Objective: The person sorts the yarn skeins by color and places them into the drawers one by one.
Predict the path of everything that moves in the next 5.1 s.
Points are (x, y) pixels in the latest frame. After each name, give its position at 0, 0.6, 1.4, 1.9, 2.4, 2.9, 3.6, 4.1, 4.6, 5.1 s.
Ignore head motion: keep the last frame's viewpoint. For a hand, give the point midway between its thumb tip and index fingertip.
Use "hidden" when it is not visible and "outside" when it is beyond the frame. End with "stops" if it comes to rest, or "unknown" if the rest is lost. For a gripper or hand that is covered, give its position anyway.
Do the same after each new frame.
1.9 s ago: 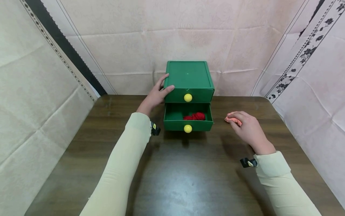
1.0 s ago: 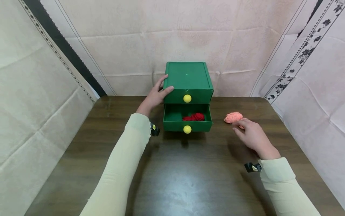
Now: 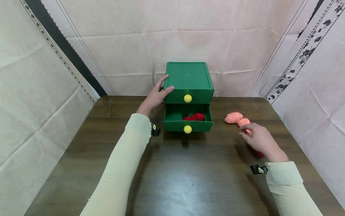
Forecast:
red yarn skein: (258, 153) (258, 153) (256, 145) (254, 145) (252, 143) (248, 135) (242, 127) (238, 121) (233, 117) (227, 111)
right hand: (239, 132) (244, 135) (251, 139) (253, 142) (251, 142) (246, 134) (240, 126) (236, 121) (232, 115) (226, 111)

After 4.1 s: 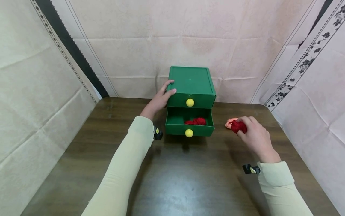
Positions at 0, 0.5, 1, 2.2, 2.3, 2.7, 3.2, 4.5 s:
red yarn skein: (239, 127) (235, 122) (229, 116) (208, 111) (206, 111) (201, 112) (194, 114) (180, 118)
right hand: (237, 126) (234, 121) (228, 116) (209, 112) (208, 112) (202, 113) (195, 115) (181, 122)

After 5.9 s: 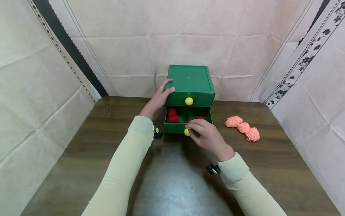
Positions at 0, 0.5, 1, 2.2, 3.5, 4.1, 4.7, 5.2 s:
green drawer with yellow knob: (188, 122) (188, 122) (189, 122) (189, 116) (188, 111) stops
right hand: (186, 130) (184, 136) (184, 136) (185, 125) (185, 115) (185, 116) (187, 121) (183, 124)

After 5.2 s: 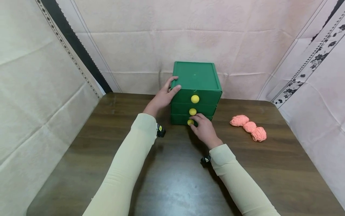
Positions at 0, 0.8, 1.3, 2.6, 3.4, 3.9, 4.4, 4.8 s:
green drawer with yellow knob: (191, 119) (191, 120) (192, 121) (192, 126) (192, 128) stops
right hand: (188, 122) (187, 124) (188, 126) (188, 134) (187, 139) (187, 140) (189, 139) (194, 137)

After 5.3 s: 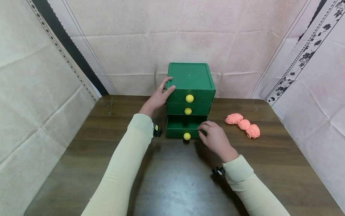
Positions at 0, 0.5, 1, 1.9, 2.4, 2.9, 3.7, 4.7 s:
right hand: (197, 131) (205, 127) (212, 124) (225, 122) (235, 122) (241, 122) (244, 124) (249, 127)

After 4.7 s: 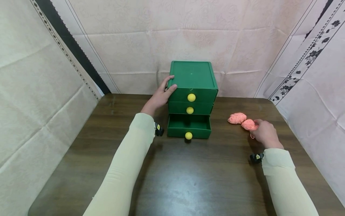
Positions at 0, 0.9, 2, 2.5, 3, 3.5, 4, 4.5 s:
coral pink yarn skein: (251, 126) (249, 122) (234, 119) (227, 118) (221, 117) (215, 117) (209, 118) (203, 118)
right hand: (253, 127) (250, 122) (237, 120) (230, 120) (224, 119) (218, 119) (212, 118) (205, 118)

